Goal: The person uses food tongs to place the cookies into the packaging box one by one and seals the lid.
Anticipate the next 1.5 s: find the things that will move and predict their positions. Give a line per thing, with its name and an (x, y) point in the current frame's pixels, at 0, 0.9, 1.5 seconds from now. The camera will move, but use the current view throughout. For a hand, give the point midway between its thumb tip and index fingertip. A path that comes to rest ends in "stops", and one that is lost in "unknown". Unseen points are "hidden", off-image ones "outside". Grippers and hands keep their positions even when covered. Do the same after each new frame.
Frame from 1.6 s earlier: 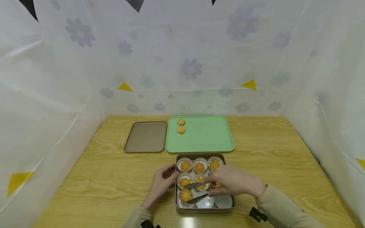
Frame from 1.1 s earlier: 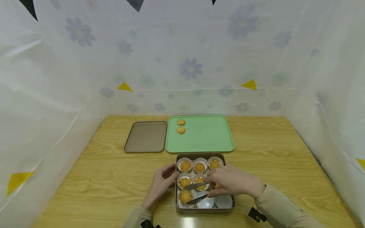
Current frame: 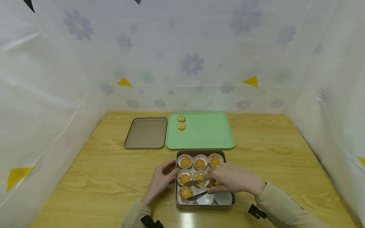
metal food tongs: (206, 186) (206, 188) (208, 163)
right hand: (209, 190) (208, 191) (210, 165)

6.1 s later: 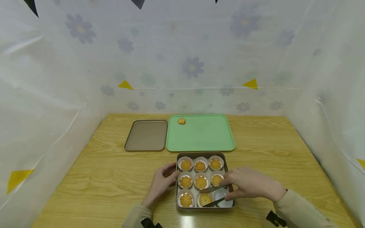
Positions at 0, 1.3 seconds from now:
metal food tongs: (222, 193) (196, 124)
right hand: (223, 195) (196, 126)

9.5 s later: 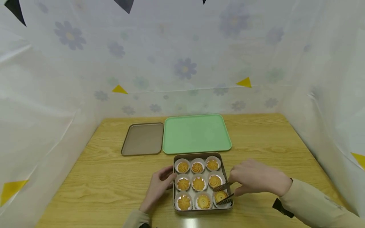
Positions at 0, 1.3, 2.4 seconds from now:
metal food tongs: (232, 189) (231, 189) (233, 149)
right hand: (236, 194) (235, 193) (231, 149)

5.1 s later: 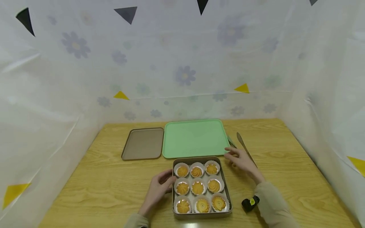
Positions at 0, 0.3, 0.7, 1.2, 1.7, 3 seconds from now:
square metal box lid: (144, 143) (144, 143) (144, 143) (143, 144) (136, 143) (150, 126)
left hand: (175, 173) (168, 167) (145, 159) (136, 159) (129, 158) (141, 143)

